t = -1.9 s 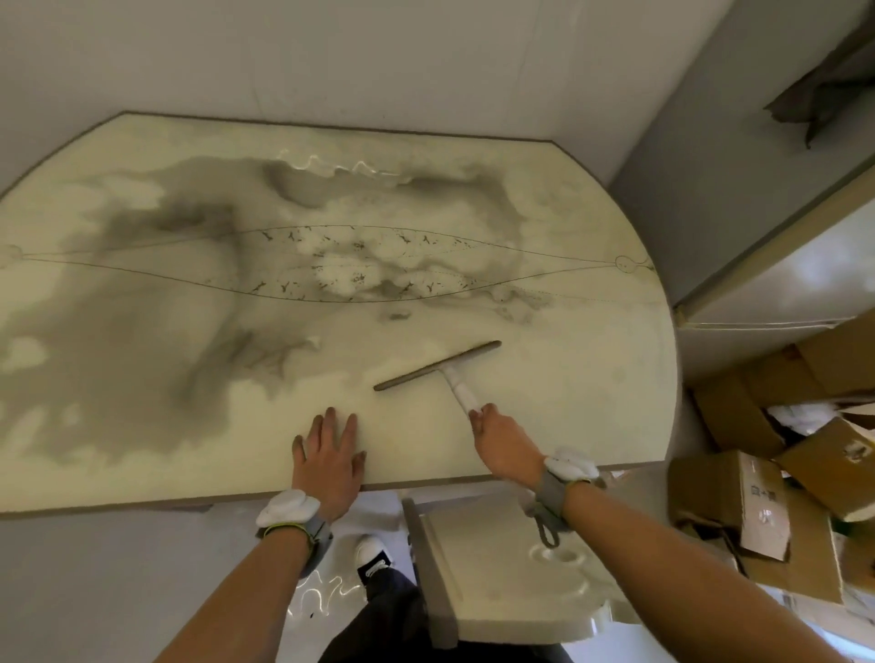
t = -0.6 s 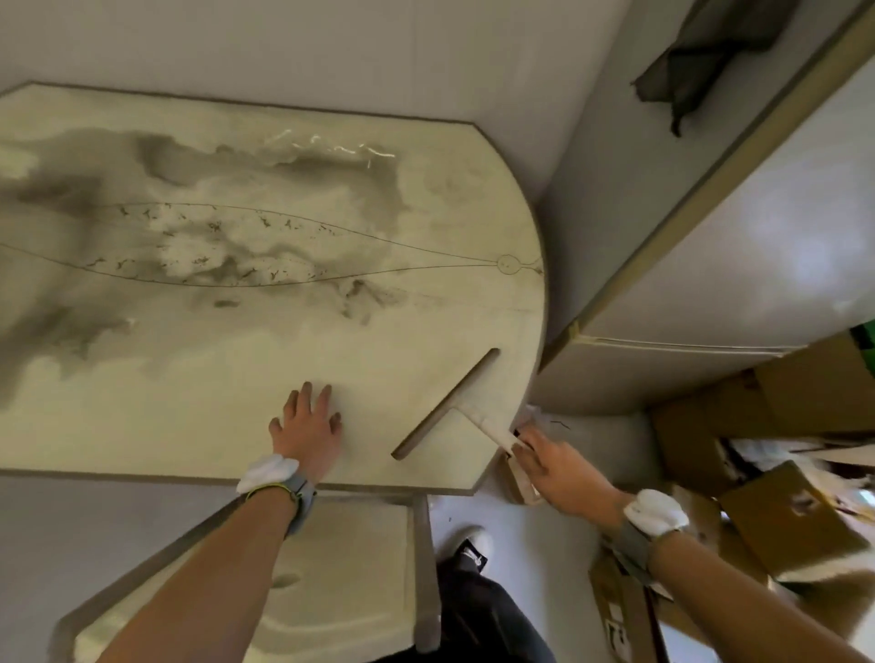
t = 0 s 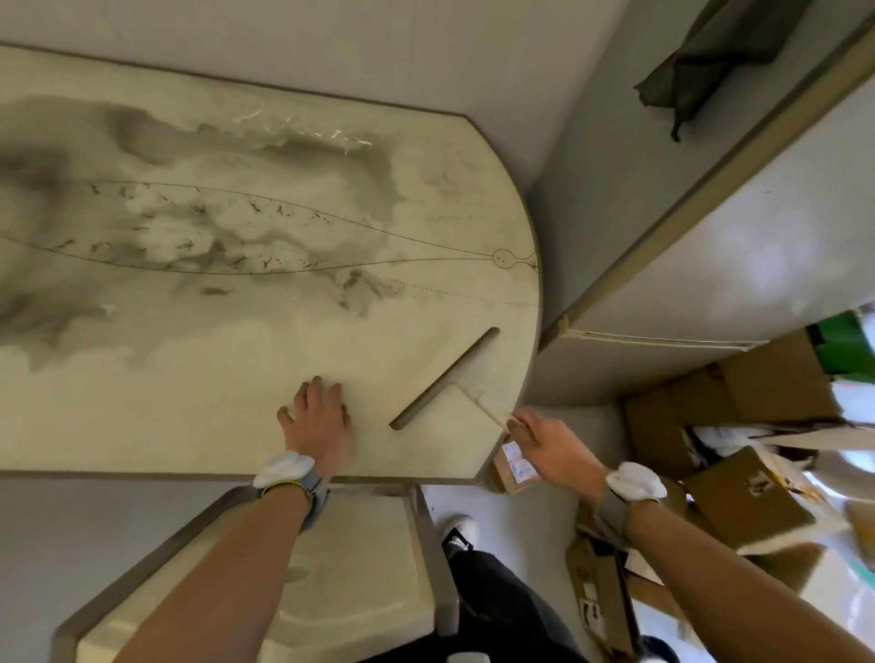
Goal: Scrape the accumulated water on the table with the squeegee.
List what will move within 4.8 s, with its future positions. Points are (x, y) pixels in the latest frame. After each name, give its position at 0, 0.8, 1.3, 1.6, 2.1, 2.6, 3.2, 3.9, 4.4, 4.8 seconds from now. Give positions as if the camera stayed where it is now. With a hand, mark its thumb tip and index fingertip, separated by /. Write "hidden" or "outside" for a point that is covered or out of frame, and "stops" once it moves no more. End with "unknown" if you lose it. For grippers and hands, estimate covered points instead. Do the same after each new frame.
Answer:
squeegee with white handle: (465, 391) (554, 392) (483, 352) (494, 379) (398, 334) (389, 328) (438, 306) (431, 285) (377, 306) (399, 317)
left hand: (340, 411)/(335, 389) (424, 412)/(403, 390) (395, 425)/(372, 404) (373, 420)/(347, 397) (340, 439)/(320, 412) (346, 436)/(319, 411) (378, 377)/(341, 358) (401, 371)/(339, 352) (391, 418)/(309, 395) (390, 414)/(304, 388)
right hand: (511, 423)/(513, 432) (604, 415)/(595, 417) (519, 364)/(527, 376) (536, 393)/(542, 406) (431, 345)/(444, 360) (417, 339)/(425, 355) (475, 316)/(482, 331) (474, 295)/(482, 307) (412, 309)/(430, 320) (439, 324)/(457, 335)

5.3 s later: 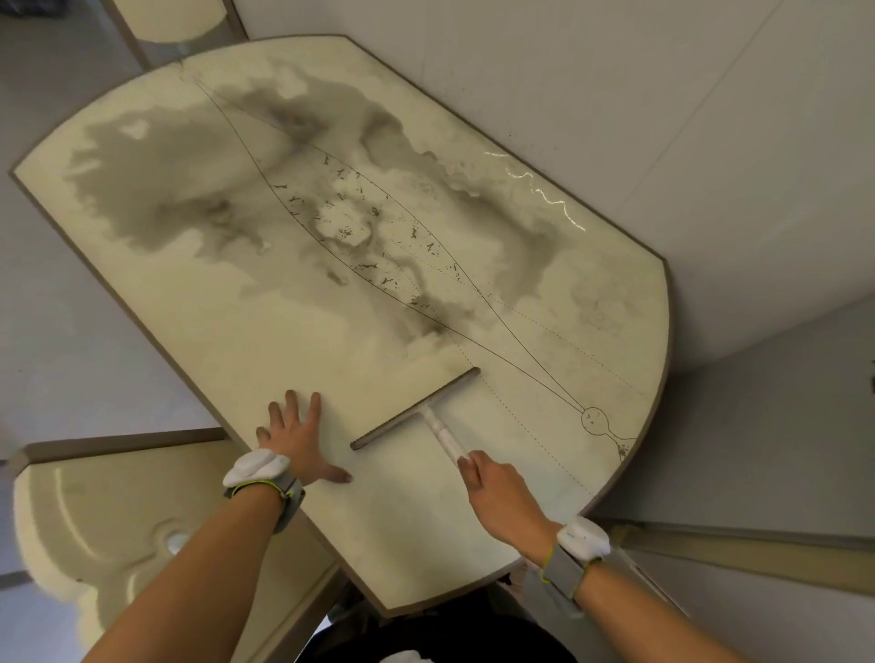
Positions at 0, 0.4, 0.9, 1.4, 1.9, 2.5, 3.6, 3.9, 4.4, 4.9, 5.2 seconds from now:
squeegee with white handle: (436, 422) (384, 342) (403, 385) (384, 335) (521, 405) (476, 341) (570, 499) (556, 484) (598, 507) (546, 506) (558, 567)
left hand: (353, 478)/(313, 389) (336, 479)/(313, 390) (341, 456)/(307, 372) (339, 457)/(305, 373) (402, 431)/(378, 353) (398, 433)/(374, 355) (454, 415)/(457, 385) (452, 423)/(456, 391) (444, 427)/(450, 395) (450, 438)/(456, 406) (445, 433)/(448, 400)
right hand: (462, 457)/(471, 482) (393, 361)/(400, 381) (398, 414)/(404, 428) (383, 361)/(386, 374) (547, 445)/(541, 458) (506, 369)/(514, 392) (588, 557)/(584, 573) (572, 539)/(566, 553) (624, 573)/(621, 586) (579, 561)/(571, 568) (598, 634)/(590, 634)

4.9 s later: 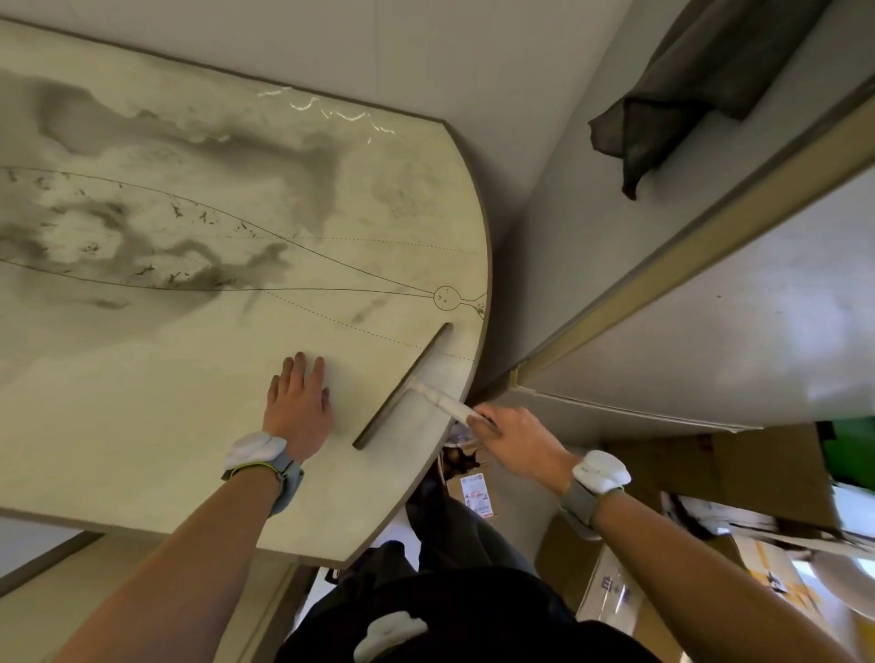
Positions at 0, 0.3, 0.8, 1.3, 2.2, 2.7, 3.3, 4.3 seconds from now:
squeegee with white handle: (428, 392) (463, 432) (408, 388) (343, 379) (394, 296) (363, 290) (340, 284) (236, 273)
left hand: (322, 389)/(313, 357) (313, 387)/(301, 356) (251, 412)/(233, 381) (216, 436)/(196, 405) (277, 370)/(254, 341) (280, 374)/(257, 349) (294, 414)/(228, 366) (234, 423)/(167, 388)
right hand: (471, 418)/(471, 426) (510, 461)/(508, 464) (453, 421)/(457, 428) (366, 409)/(379, 426) (424, 318)/(432, 337) (395, 301)/(406, 322) (375, 293)/(390, 312) (266, 280)/(283, 298)

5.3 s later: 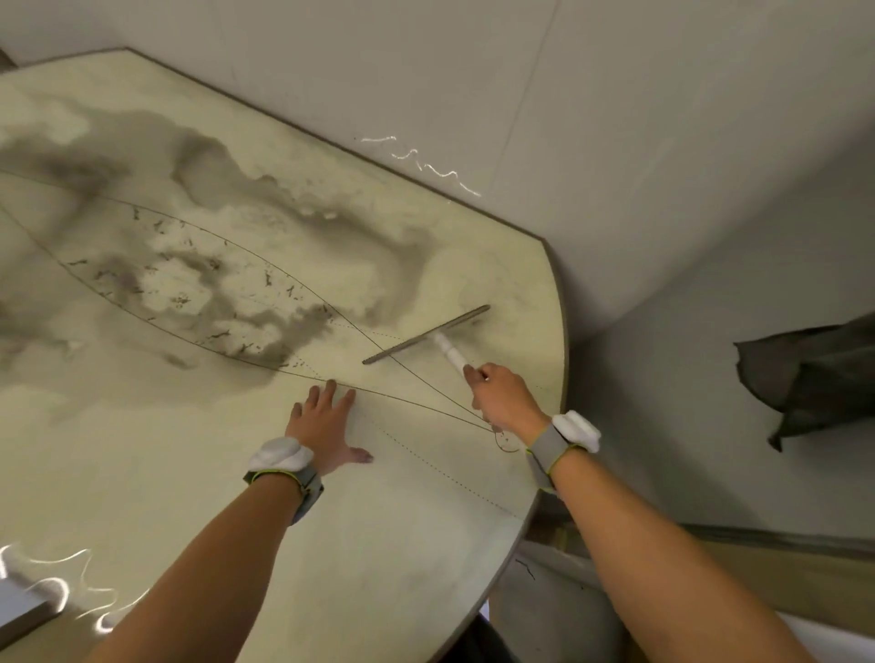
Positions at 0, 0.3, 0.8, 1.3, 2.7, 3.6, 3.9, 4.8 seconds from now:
squeegee with white handle: (447, 347) (513, 298) (514, 276) (497, 338) (526, 263) (517, 263) (501, 323) (520, 433)
left hand: (373, 457)/(349, 383) (406, 437)/(391, 355) (405, 440)/(395, 359) (405, 442)/(393, 359) (406, 443)/(394, 359) (405, 441)/(394, 358) (404, 442)/(393, 359) (393, 480)/(374, 393)
right hand: (469, 367)/(474, 392) (517, 323)/(508, 334) (509, 292)/(505, 308) (493, 361)/(490, 377) (524, 275)/(515, 293) (517, 274)/(511, 289) (498, 341)/(489, 357) (538, 463)/(529, 473)

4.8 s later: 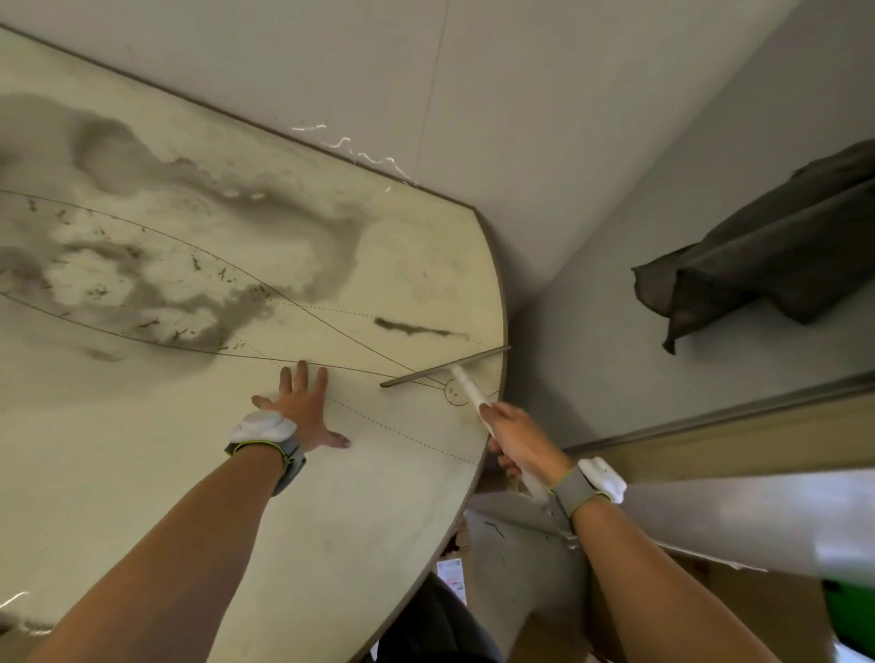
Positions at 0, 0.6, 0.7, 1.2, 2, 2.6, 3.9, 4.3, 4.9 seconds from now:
squeegee with white handle: (465, 381) (442, 349) (429, 342) (345, 294) (282, 314) (224, 347) (147, 345) (314, 318) (292, 310)
left hand: (349, 445)/(322, 365) (324, 451)/(293, 366) (318, 444)/(291, 365) (285, 426)/(238, 365) (226, 433)/(159, 403) (218, 501)/(130, 458) (184, 495)/(93, 465) (235, 465)/(155, 405) (220, 464)/(151, 406)
right hand: (483, 406)/(476, 417) (466, 372)/(465, 386) (452, 362)/(450, 378) (375, 309)/(386, 325) (321, 318)/(339, 332) (261, 344)/(283, 357) (196, 348)/(224, 360) (355, 319)/(365, 333) (335, 307)/(349, 318)

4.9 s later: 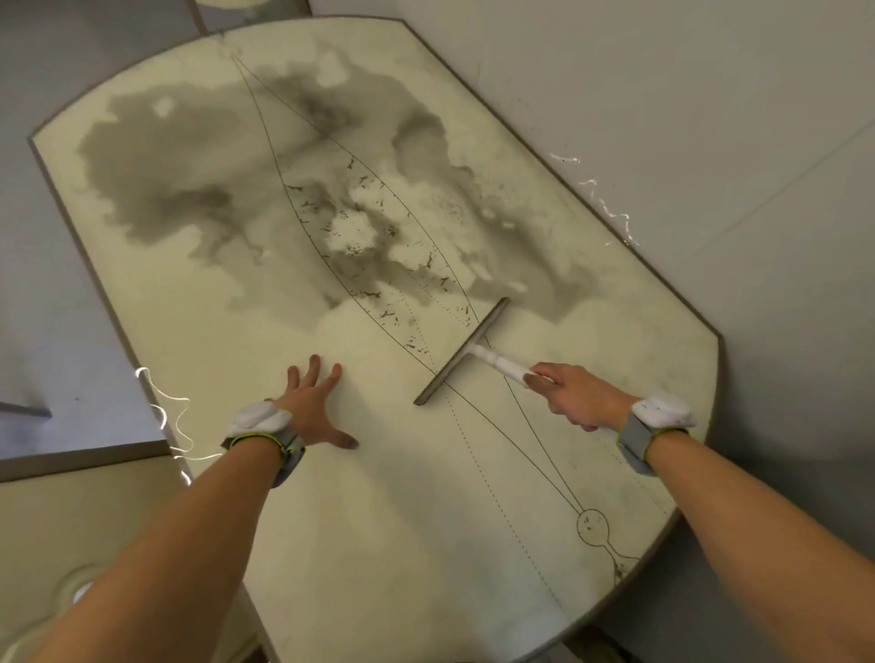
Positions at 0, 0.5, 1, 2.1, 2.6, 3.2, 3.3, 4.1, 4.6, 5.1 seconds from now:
squeegee with white handle: (487, 355) (408, 319) (439, 330) (604, 547) (573, 424) (512, 357) (475, 336) (406, 306) (610, 336) (486, 324)
left hand: (357, 448)/(337, 363) (319, 454)/(294, 370) (323, 449)/(291, 368) (479, 486)/(491, 417) (459, 460)/(460, 396) (423, 437)/(403, 353) (408, 430)/(383, 349) (363, 416)/(319, 349) (464, 402)/(440, 335) (411, 373)/(388, 335)
right hand: (528, 376)/(532, 392) (442, 329)/(453, 348) (475, 356)/(482, 373) (601, 601)/(585, 617) (579, 457)/(570, 479) (536, 386)/(540, 409) (503, 363)/(508, 384) (435, 318)/(447, 337) (640, 362)/(647, 386) (521, 334)/(536, 354)

